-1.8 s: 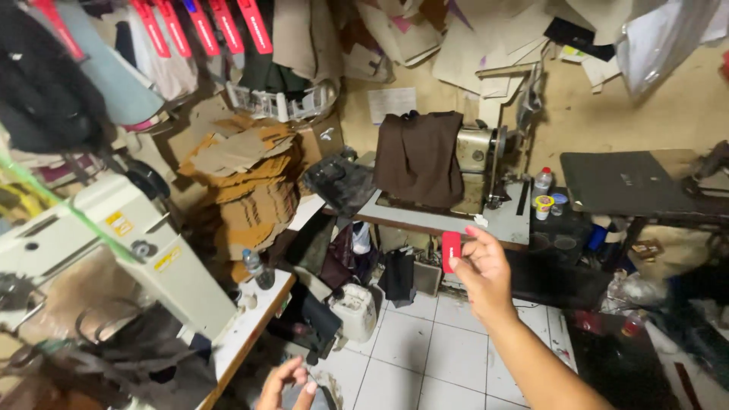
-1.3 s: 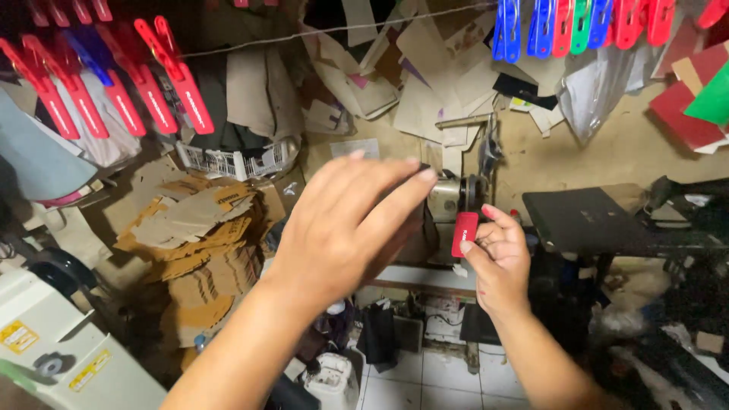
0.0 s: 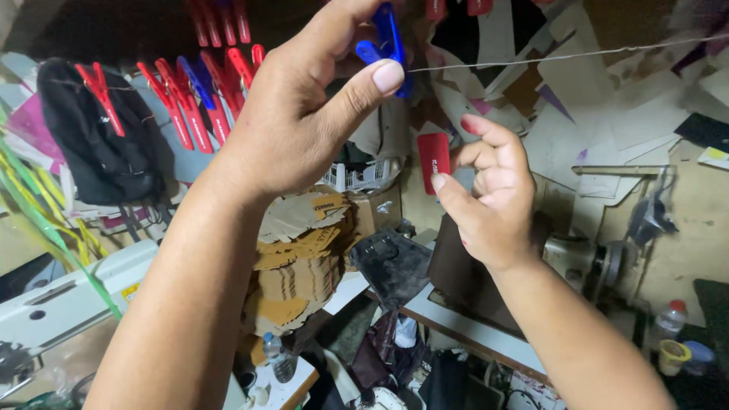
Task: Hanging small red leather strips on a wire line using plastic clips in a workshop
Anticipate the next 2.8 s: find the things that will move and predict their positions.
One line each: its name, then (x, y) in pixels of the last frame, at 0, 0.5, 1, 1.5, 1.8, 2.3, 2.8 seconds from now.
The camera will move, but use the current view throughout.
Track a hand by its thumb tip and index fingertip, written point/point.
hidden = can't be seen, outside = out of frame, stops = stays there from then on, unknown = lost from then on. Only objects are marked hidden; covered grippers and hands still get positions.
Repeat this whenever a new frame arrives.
red leather strip: (435, 163) (401, 150) (393, 145) (396, 140) (393, 137) (391, 135) (387, 136)
blue plastic clip: (387, 50) (362, 69) (366, 84) (372, 91) (373, 92) (373, 92) (372, 85)
left hand: (395, 70)/outside (371, 80)/(377, 21) (377, 101)/(378, 60) (381, 98)/(385, 75) (382, 99)/(388, 76) (384, 103)/(390, 74) (383, 95)/(392, 37)
right hand: (439, 176)/(468, 121) (404, 163)/(430, 107) (398, 157)/(426, 103) (402, 153)/(428, 100) (397, 153)/(423, 104) (397, 149)/(426, 94) (391, 153)/(422, 97)

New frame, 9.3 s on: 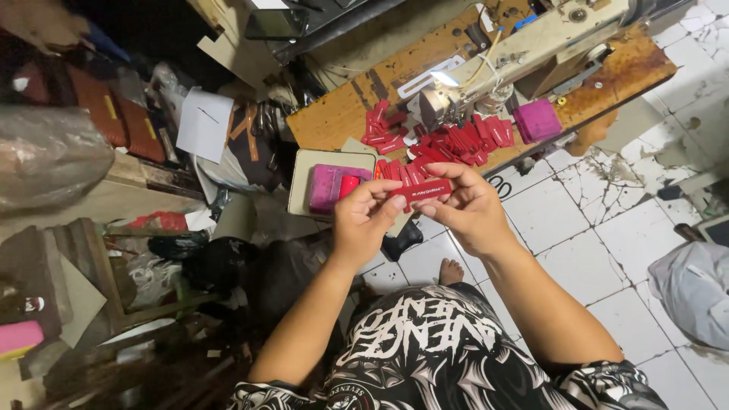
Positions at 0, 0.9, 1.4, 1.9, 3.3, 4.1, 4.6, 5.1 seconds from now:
red leather strip: (420, 191) (367, 179) hidden hidden (345, 178) (359, 181) stops
left hand: (403, 199)/(401, 184) (360, 179)/(364, 175) (364, 174)/(364, 171) (361, 175)/(359, 174) (334, 176)/(331, 172) (348, 181)/(347, 178) stops
right hand: (419, 209)/(428, 169) (361, 187)/(373, 189) (357, 182)/(360, 178) (357, 182)/(359, 178) (354, 187)/(357, 180) (369, 186)/(373, 180) (369, 183)/(369, 177) (357, 192)/(359, 171)

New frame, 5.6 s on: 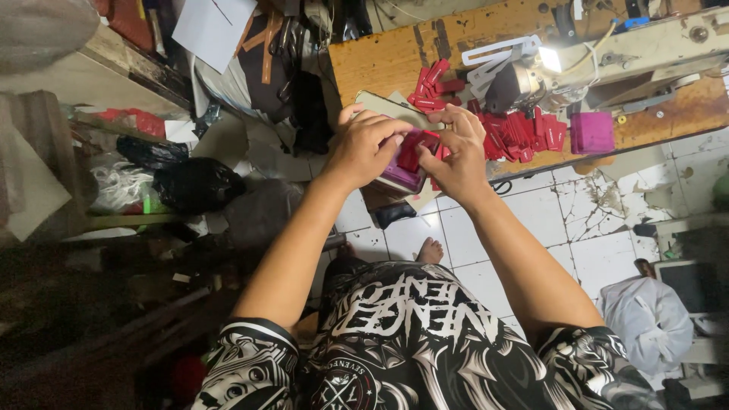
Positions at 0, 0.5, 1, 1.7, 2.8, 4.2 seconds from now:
red leather strip: (423, 139) (418, 137) (415, 135) (416, 142) (430, 147) (502, 165)
left hand: (400, 139)/(410, 130) (414, 151)/(430, 109) (409, 138)/(432, 108) (401, 140)/(421, 121) (422, 156)/(438, 125) (507, 160)/(508, 107)
right hand: (417, 149)/(428, 145) (423, 153)/(431, 146) (418, 153)/(426, 147) (424, 156)/(426, 149) (438, 156)/(442, 147) (495, 194)/(504, 179)

